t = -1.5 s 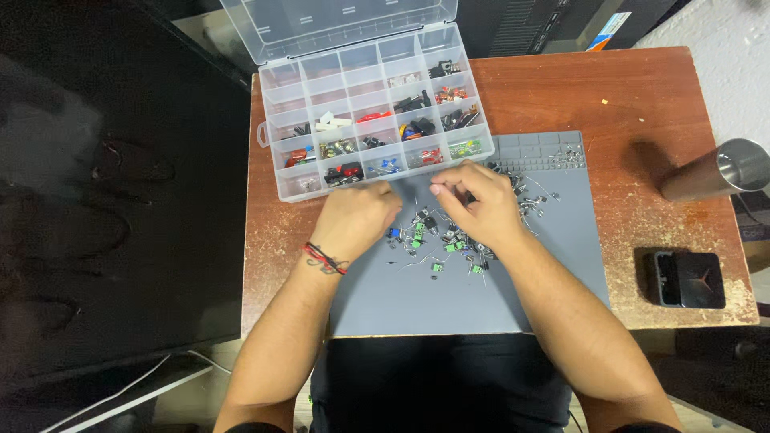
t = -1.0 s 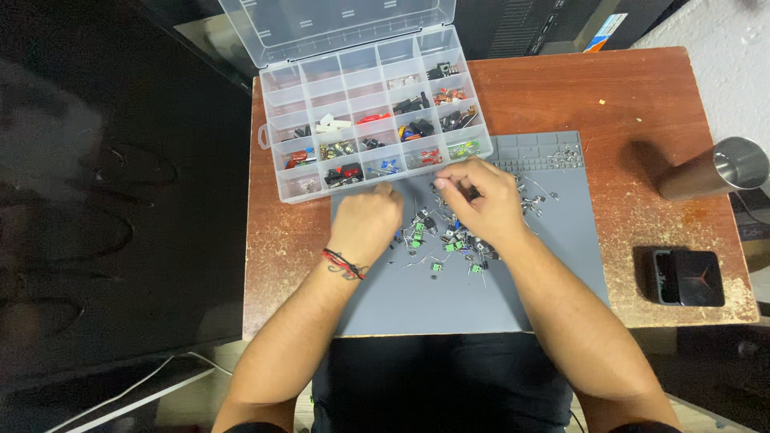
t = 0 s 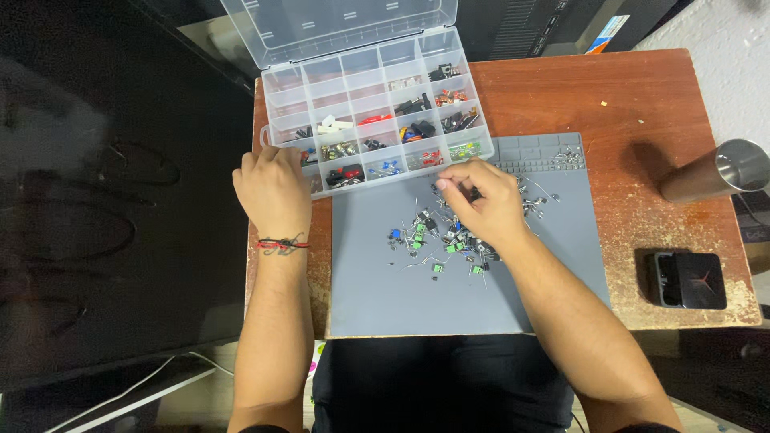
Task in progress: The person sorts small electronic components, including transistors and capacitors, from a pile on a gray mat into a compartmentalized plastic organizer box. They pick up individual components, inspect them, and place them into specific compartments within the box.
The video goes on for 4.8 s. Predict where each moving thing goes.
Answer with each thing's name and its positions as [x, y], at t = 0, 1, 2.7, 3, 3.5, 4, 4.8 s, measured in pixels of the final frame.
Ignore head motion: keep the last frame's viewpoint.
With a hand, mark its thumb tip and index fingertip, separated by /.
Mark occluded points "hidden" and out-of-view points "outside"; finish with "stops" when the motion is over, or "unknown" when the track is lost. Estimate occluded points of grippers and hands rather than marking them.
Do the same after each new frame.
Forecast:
pile of small electronic components: [452, 230] [452, 230] [452, 230] [452, 230] [481, 215] [476, 222] [472, 223]
left hand: [293, 155]/[290, 161] [438, 225]/[437, 183] [422, 200]/[412, 198] [424, 210]/[426, 205] [415, 217]/[445, 197] [440, 229]/[446, 196] [437, 228]/[444, 208]
right hand: [444, 178]/[442, 176] [474, 208]/[466, 199] outside [456, 248]/[471, 200] [429, 255]/[448, 203] [471, 203]/[496, 164] [466, 218]/[469, 184]

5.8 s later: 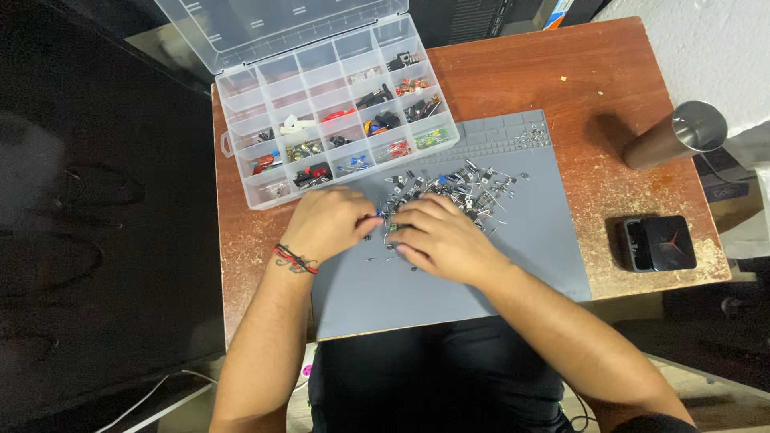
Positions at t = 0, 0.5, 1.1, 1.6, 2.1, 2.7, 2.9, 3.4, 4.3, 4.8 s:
stainless steel tumbler: [674, 136] [674, 136] [674, 136] [674, 136] [674, 136] [689, 133] [690, 137] [658, 253] [524, 396] [532, 394]
left hand: [376, 222]/[367, 223] [378, 259]/[364, 242] [375, 232]/[359, 229] [385, 238]/[378, 234] [402, 235]/[389, 237] [399, 225]/[388, 229] [399, 224]/[387, 229] [401, 218]/[384, 228] [394, 212]/[375, 224] [391, 212]/[371, 223]
right hand: [395, 247]/[394, 239] [403, 236]/[405, 231] [400, 239]/[404, 228] [435, 208]/[431, 205] [579, 176]/[575, 181] [649, 148]/[707, 123] [649, 152]/[709, 131] [598, 290]/[693, 219] outside outside

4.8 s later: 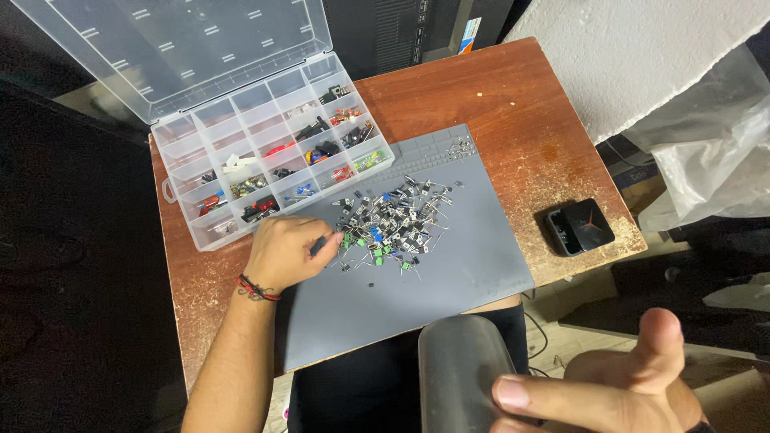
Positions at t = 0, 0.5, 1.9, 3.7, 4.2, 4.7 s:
stainless steel tumbler: [467, 375] [471, 375] [602, 150] hidden [585, 143] [585, 143]
right hand: [563, 388]/[503, 409] [583, 399]/[506, 401] [575, 164]/[618, 139] unknown

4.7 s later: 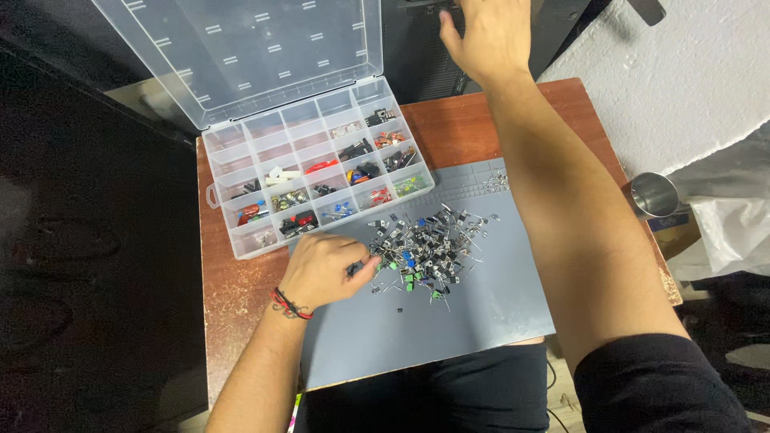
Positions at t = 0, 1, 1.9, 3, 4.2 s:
left hand: [373, 257]/[351, 268] [374, 258]/[352, 269] [373, 257]/[351, 269] [383, 263]/[369, 268] [402, 266]/[404, 260]
right hand: [446, 12]/[459, 5] [430, 18]/outside [426, 36]/outside [431, 151]/[450, 121] [436, 155]/[445, 132]

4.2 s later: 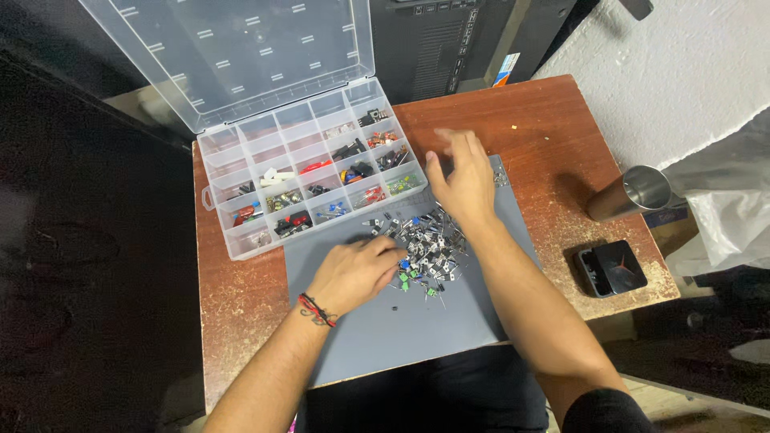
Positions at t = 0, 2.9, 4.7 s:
right hand: [428, 155]/[436, 132] [427, 9]/[445, 6] [427, 4]/[447, 2]

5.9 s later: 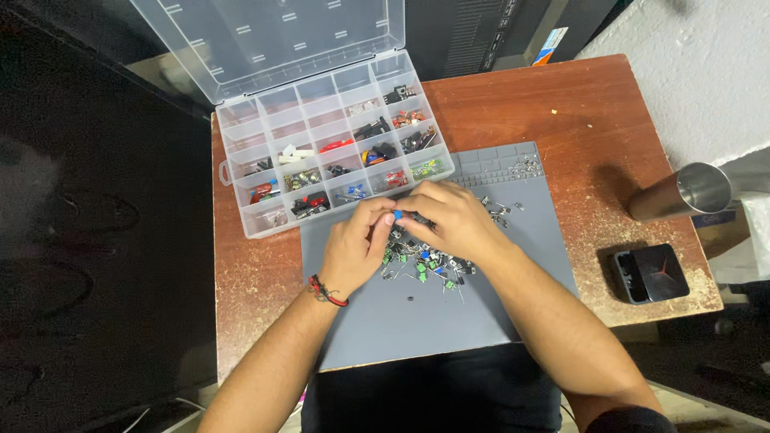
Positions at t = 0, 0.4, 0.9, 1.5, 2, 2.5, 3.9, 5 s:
small blue component: [397, 215] [398, 216] [400, 217] [407, 213] [399, 217] [329, 104] [343, 116] [343, 116]
left hand: [388, 218]/[391, 206] [402, 227]/[406, 211] [395, 222]/[403, 215] [393, 220]/[402, 202] [394, 220]/[399, 209] [328, 115]/[325, 110] [369, 247]/[370, 246] [396, 205]/[403, 201]
right hand: [399, 218]/[396, 206] [404, 218]/[414, 224] [404, 226]/[404, 210] [403, 219]/[410, 214] [409, 216]/[422, 223] [427, 190]/[443, 204] [445, 214]/[446, 209] [421, 216]/[418, 207]

